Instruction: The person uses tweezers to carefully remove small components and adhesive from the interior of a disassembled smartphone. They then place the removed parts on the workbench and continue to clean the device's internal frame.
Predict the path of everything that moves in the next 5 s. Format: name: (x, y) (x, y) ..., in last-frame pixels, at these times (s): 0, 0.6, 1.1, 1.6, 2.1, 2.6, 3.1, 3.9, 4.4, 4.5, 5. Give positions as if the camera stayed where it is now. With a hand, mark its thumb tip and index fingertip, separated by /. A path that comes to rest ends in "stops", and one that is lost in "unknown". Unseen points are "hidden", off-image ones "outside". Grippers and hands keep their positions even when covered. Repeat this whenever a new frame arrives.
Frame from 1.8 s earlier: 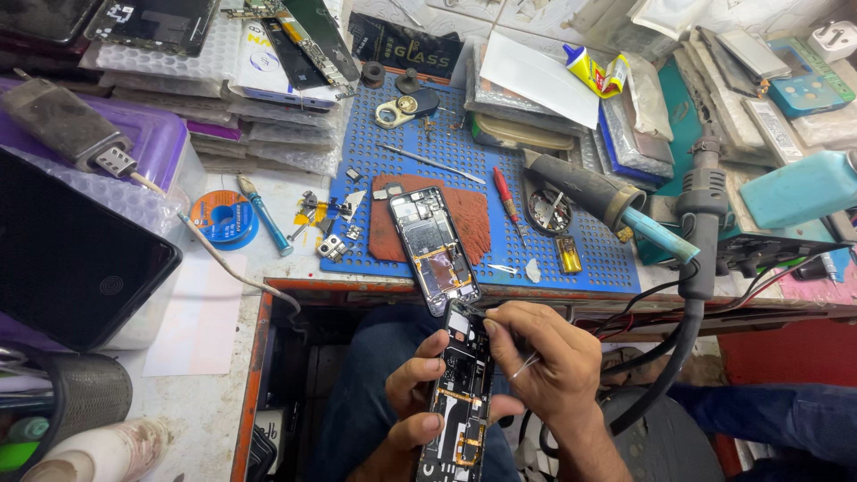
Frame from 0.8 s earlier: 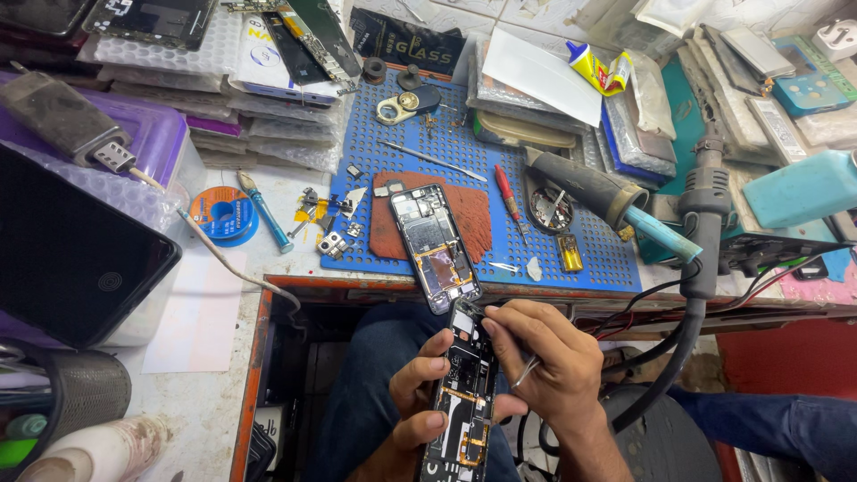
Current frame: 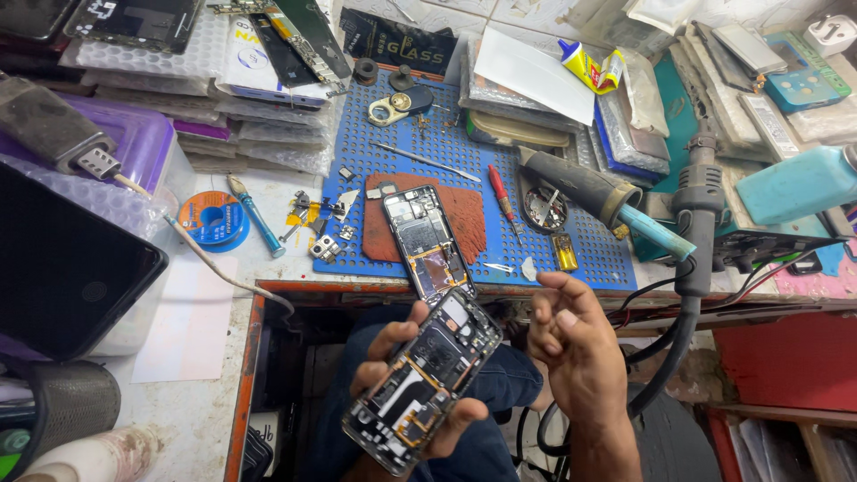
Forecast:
black smartphone frame with orange flex cables: (423, 382) (355, 321) (362, 314) (369, 315) (375, 316) (378, 317) (383, 317) (382, 321) stops
metal tweezers: (533, 359) (545, 334) (506, 360) (503, 352) (503, 367) (514, 401) (512, 403) (514, 415) (515, 408) (514, 417) (510, 410)
left hand: (490, 415)/(446, 336) (291, 344)/(370, 276) (299, 322)/(390, 271) (311, 323)/(397, 275) (317, 326)/(405, 280) (317, 325)/(406, 279) (323, 324)/(413, 283) (324, 330)/(413, 287) stops
right hand: (564, 313)/(543, 275) (550, 338)/(548, 307) (468, 368)/(478, 351) (465, 368)/(471, 348) (461, 377)/(468, 363) (456, 395)/(478, 383) (454, 394)/(475, 385) (451, 402)/(476, 393) (459, 395)/(478, 389) (454, 397)/(479, 396) (450, 404)/(472, 391)

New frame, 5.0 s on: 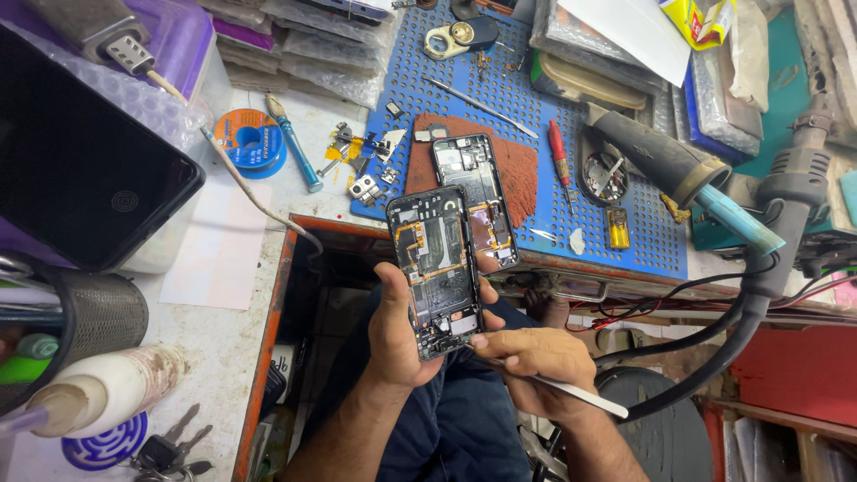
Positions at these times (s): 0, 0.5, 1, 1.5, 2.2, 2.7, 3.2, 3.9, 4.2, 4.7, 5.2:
metal tweezers: (550, 382) (551, 373) (546, 397) (550, 393) (549, 380) (547, 398) (549, 356) (543, 407) (555, 372) (542, 387) (555, 363)
right hand: (484, 365)/(513, 356) (495, 354)/(521, 351) (490, 356)/(516, 367) (486, 362)/(517, 367) (493, 355)/(516, 355) (497, 364)/(519, 367) (498, 348)/(515, 341) (501, 374)/(516, 374) (498, 352)/(525, 348) (493, 354)/(510, 353) (503, 349)/(521, 345)

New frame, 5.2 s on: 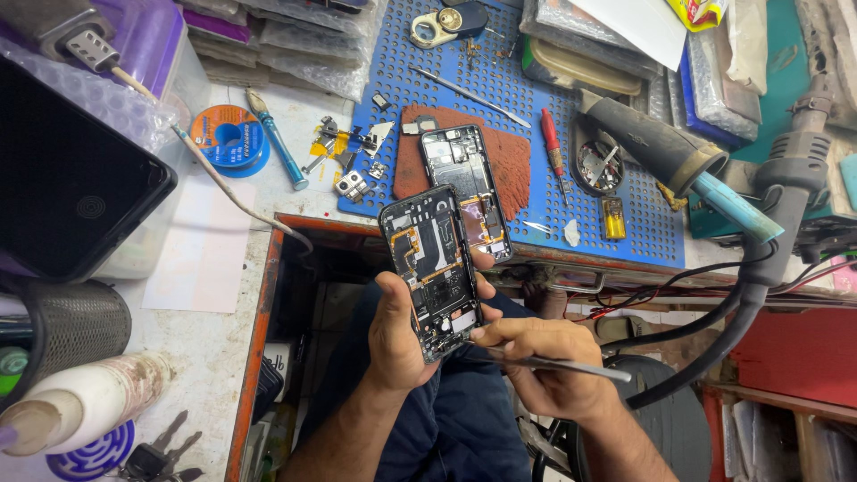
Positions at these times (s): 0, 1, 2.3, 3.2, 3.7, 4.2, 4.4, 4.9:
black smartphone frame with orange flex cables: (431, 273) (445, 372) (440, 305) (444, 305) (458, 329) (475, 356) (474, 355) (479, 364)
metal tweezers: (550, 363) (572, 313) (569, 322) (558, 322) (560, 336) (564, 342) stops
left hand: (379, 280)/(466, 248) (450, 442)/(448, 317) (389, 351)/(494, 286) (391, 342)/(490, 287) (415, 384)/(488, 289) (423, 408)/(502, 322) (422, 409)/(501, 327) (421, 416)/(507, 333)
right hand: (498, 349)/(516, 345) (541, 319)/(558, 298) (528, 331)/(532, 317) (527, 334)/(530, 318) (527, 339)/(537, 327) (530, 345)/(541, 336) (526, 349)/(539, 339) (531, 355)/(537, 346)

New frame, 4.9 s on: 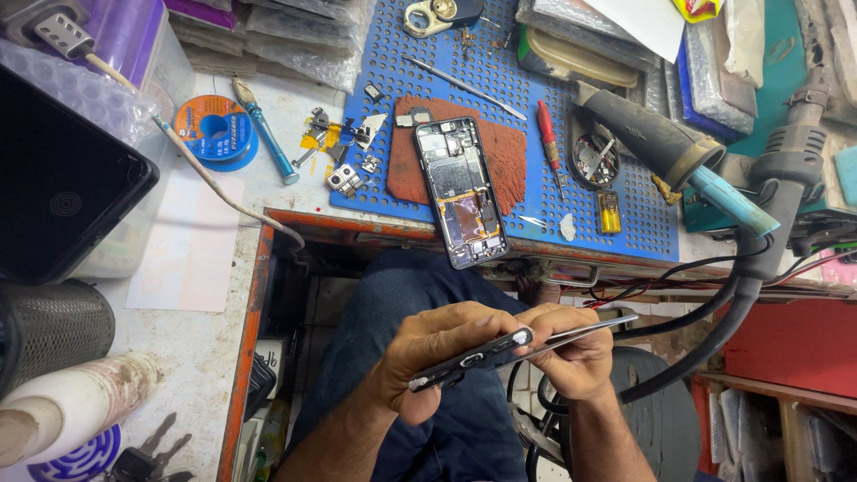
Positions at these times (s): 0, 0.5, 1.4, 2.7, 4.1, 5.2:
black smartphone frame with orange flex cables: (470, 360) (471, 358) (480, 361) (493, 370) (488, 363) (486, 362)
metal tweezers: (560, 339) (562, 341) (570, 331) (586, 351) (576, 344) (577, 356)
left hand: (410, 417)/(499, 329) (410, 414)/(497, 329) (417, 423)/(495, 327) (433, 430)/(514, 336) (429, 416)/(507, 328) (425, 417)/(506, 332)

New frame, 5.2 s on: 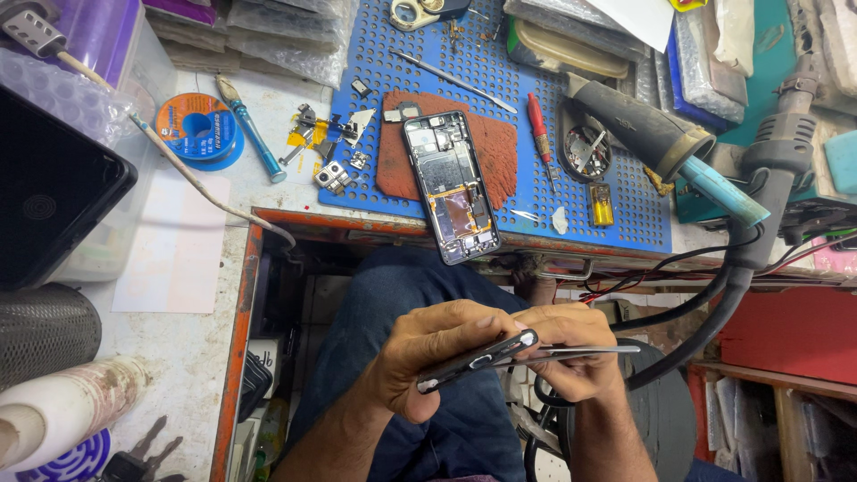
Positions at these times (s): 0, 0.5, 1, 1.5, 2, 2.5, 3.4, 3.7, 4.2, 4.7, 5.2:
black smartphone frame with orange flex cables: (477, 359) (474, 358) (483, 366) (489, 374) (482, 361) (462, 342) (482, 344) (476, 330) (454, 321) (449, 316) (465, 333)
metal tweezers: (569, 351) (569, 344) (571, 347) (565, 339) (557, 337) (540, 337) (556, 315) (551, 311) (534, 312) (535, 314) (550, 318)
left hand: (414, 415)/(496, 328) (412, 416)/(498, 326) (422, 418)/(503, 329) (420, 427)/(504, 336) (418, 414)/(498, 327) (409, 399)/(483, 311) (443, 392)/(497, 307) (433, 385)/(491, 299) (411, 376)/(474, 293) (406, 373)/(474, 289) (420, 387)/(483, 302)
right hand: (519, 360)/(521, 345) (517, 351)/(518, 338) (518, 357)/(515, 338) (517, 346)/(514, 337) (513, 350)/(514, 338) (509, 344)/(510, 333) (520, 329)/(514, 324) (511, 324)/(505, 322) (512, 320)/(506, 306) (522, 308)/(513, 304) (521, 323)/(521, 317)

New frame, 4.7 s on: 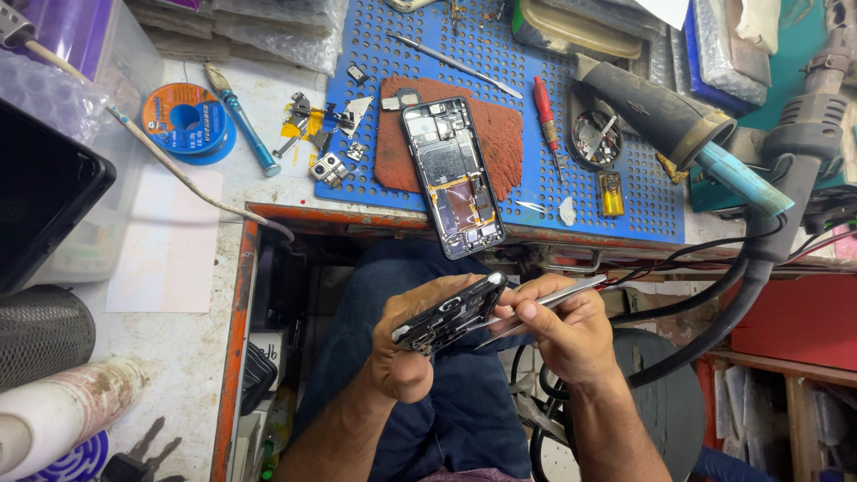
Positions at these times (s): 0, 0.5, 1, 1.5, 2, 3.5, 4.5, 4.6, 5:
black smartphone frame with orange flex cables: (449, 316) (466, 331) (479, 350) (474, 345) (473, 339) (449, 318) (478, 338) (478, 335) (479, 328)
metal tweezers: (540, 309) (556, 314) (565, 323) (559, 319) (554, 315) (553, 313) (562, 321) (558, 318) (553, 312)
left hand: (403, 376)/(475, 287) (417, 391)/(484, 301) (428, 407)/(494, 316) (414, 405)/(489, 310) (418, 402)/(487, 309) (403, 383)/(467, 288) (430, 392)/(490, 303) stops
right hand: (527, 303)/(517, 299) (525, 319)/(525, 313) (522, 334)/(524, 326) (520, 332)/(521, 319) (518, 331)/(520, 316) (541, 317)/(539, 311) (517, 334)/(522, 321) (513, 332)/(518, 319) (511, 328)/(524, 317)

